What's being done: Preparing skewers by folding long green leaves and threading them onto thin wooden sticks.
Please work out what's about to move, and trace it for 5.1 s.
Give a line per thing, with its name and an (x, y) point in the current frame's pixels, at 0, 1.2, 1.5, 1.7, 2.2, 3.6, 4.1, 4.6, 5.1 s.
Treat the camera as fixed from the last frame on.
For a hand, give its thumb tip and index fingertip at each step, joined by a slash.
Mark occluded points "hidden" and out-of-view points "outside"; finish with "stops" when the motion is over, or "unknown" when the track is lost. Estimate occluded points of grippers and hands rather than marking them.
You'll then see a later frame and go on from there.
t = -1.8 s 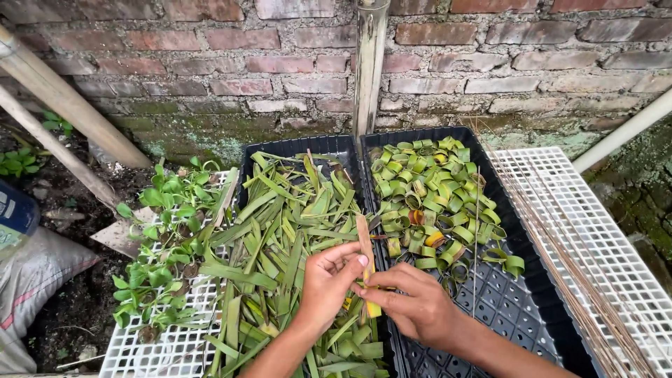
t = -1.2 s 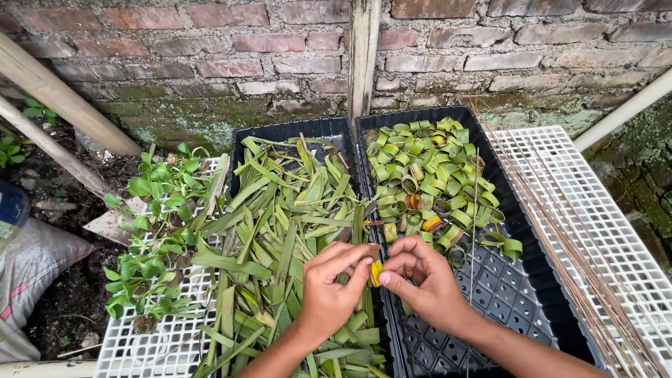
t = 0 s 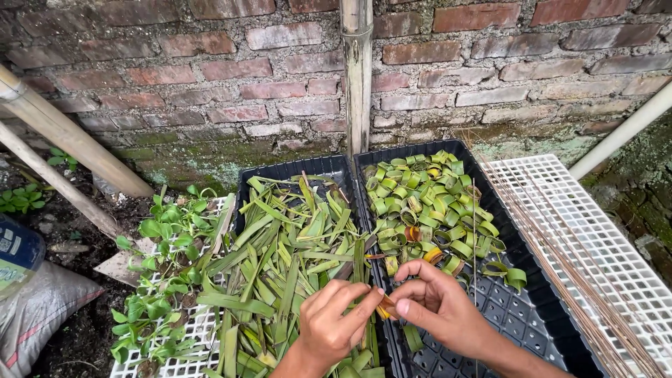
yellow-brown leaf strip: (385, 306) (380, 291) (379, 291) (375, 289) (378, 298) (355, 288) (359, 296) (362, 300) (370, 302)
thin wooden stick: (475, 257) (475, 257) (475, 257) (475, 257) (475, 257) hidden (527, 316) (528, 336) (522, 351)
left hand: (372, 298)/(379, 290) (380, 300)/(383, 298) (382, 301)/(381, 303) (375, 297)/(376, 295) (373, 305)/(376, 305) (355, 291)/(356, 275) (353, 295)/(352, 285) (358, 302)/(359, 290) (376, 288)/(376, 272)
right hand: (397, 304)/(395, 284) (387, 298)/(394, 290) (388, 299)/(396, 289) (387, 297)/(384, 285) (387, 314)/(384, 299) (384, 298)/(371, 290) (373, 300)/(366, 293) (375, 306)/(368, 298) (384, 287)/(376, 288)

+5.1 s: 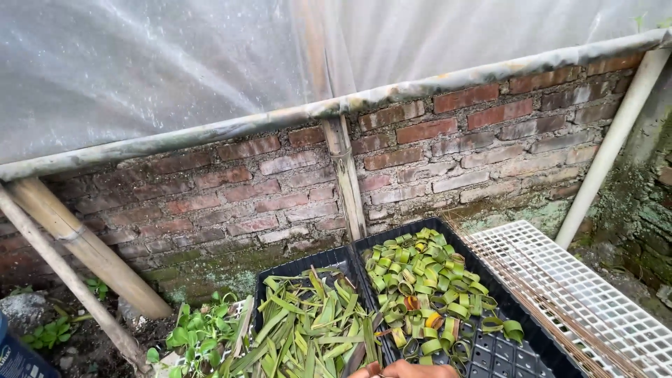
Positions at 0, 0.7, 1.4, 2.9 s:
yellow-brown leaf strip: outside outside (391, 376) outside
thin wooden stick: outside outside (489, 366) (490, 355)
left hand: (383, 369)/(382, 354) outside/(384, 368) (378, 377)/(379, 367) outside/(385, 373)
right hand: (385, 361)/(380, 365) outside (387, 376)/(388, 374) outside/(389, 377)

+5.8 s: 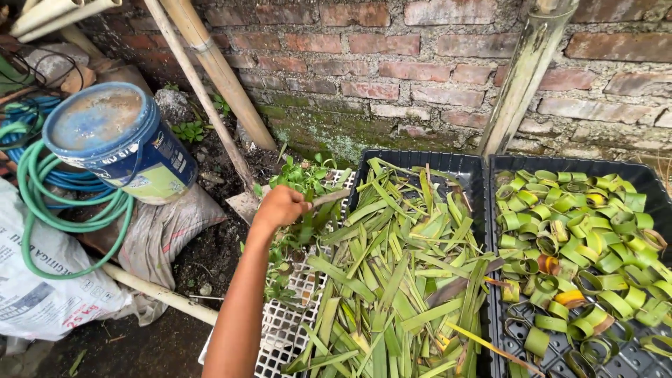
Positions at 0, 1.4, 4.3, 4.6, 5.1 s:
green leaf strip: (313, 217) (489, 347) (425, 196) outside outside
dry gray-brown leaf strip: (329, 197) (332, 215) stops
left hand: (304, 213)/(309, 218) (483, 341)/(488, 327) (411, 189)/(428, 188) (493, 362)/(494, 368) outside
right hand: (624, 371)/(619, 377) outside/(485, 373) unknown

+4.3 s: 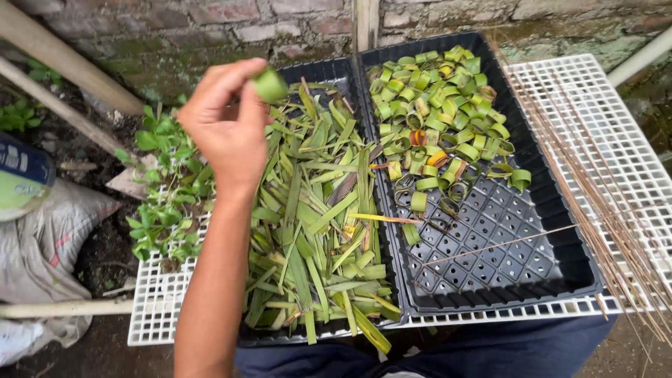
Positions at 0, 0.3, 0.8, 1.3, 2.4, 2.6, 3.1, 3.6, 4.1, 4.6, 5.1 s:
thin wooden stick: (499, 245) (499, 245) (499, 245) (499, 245) (519, 257) (513, 253) (466, 323) (539, 262) (512, 238) (519, 245) (514, 249)
green leaf strip: (270, 85) (377, 235) (389, 243) (383, 241) (366, 218) (372, 213) (387, 200) (401, 187) (376, 213) (373, 221) (379, 227)
left hand: (255, 82)/(266, 72) (374, 221)/(375, 224) (373, 248)/(376, 237) (382, 257)/(381, 247) (369, 231)/(371, 220) (374, 228)/(378, 242) (429, 180)/(419, 199) (401, 203)/(406, 193) (379, 226)/(379, 210) (375, 231)/(376, 218) (375, 236)/(379, 222)

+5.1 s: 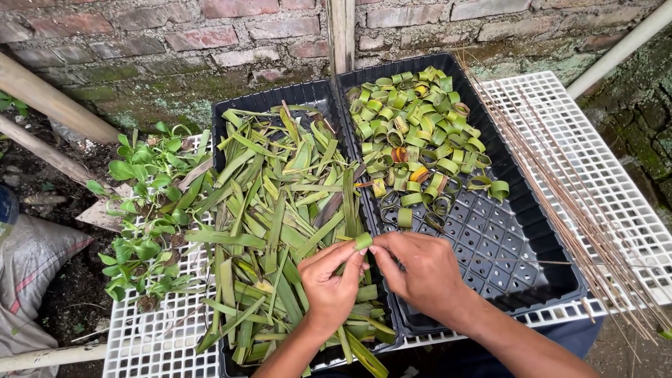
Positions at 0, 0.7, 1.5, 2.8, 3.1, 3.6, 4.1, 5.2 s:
thin wooden stick: (499, 260) (499, 229) (500, 215) (503, 221) (514, 223) (511, 225) (512, 260) (499, 265)
green leaf strip: (363, 242) (368, 236) (377, 242) (380, 246) (381, 249) (382, 251) (372, 247) (414, 239)
left hand: (360, 250)/(363, 236) (366, 248)/(366, 237) (371, 254)/(375, 246) (376, 262)/(382, 252) (378, 263)/(386, 253) (375, 265)/(387, 250) (372, 262)/(375, 264) (396, 258)/(405, 256)
right hand: (374, 247)/(374, 244) (383, 244)/(382, 240) (381, 253)/(384, 249) (389, 255)/(387, 251) (390, 257)/(389, 254) (390, 261)/(387, 253) (393, 269)/(387, 257) (488, 267)/(480, 258)

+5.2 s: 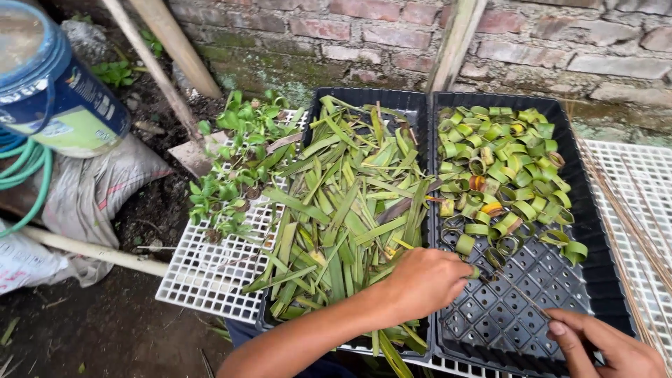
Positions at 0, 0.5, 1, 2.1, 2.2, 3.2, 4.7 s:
thin wooden stick: (562, 325) (547, 325) (533, 233) (523, 252) stops
green leaf strip: (471, 271) (448, 255) (448, 255) hidden hidden hidden hidden
broad green leaf strip: (273, 159) (273, 159) hidden (402, 221) (402, 221) (404, 234) (418, 246)
dry gray-brown leaf strip: (284, 142) (284, 142) (288, 135) (308, 143) stops
left hand: (457, 279)/(466, 280) (321, 219)/(331, 212) (268, 151)/(271, 151) (400, 193)/(408, 194) (400, 197)/(411, 197) (401, 224)/(405, 212) (410, 234)/(417, 227)
right hand: (550, 322)/(543, 311) (531, 329)/(511, 318) (507, 308)/(501, 311) (439, 238)/(444, 235) (431, 240)/(445, 237) (415, 250)/(409, 250) (429, 240)/(443, 235)

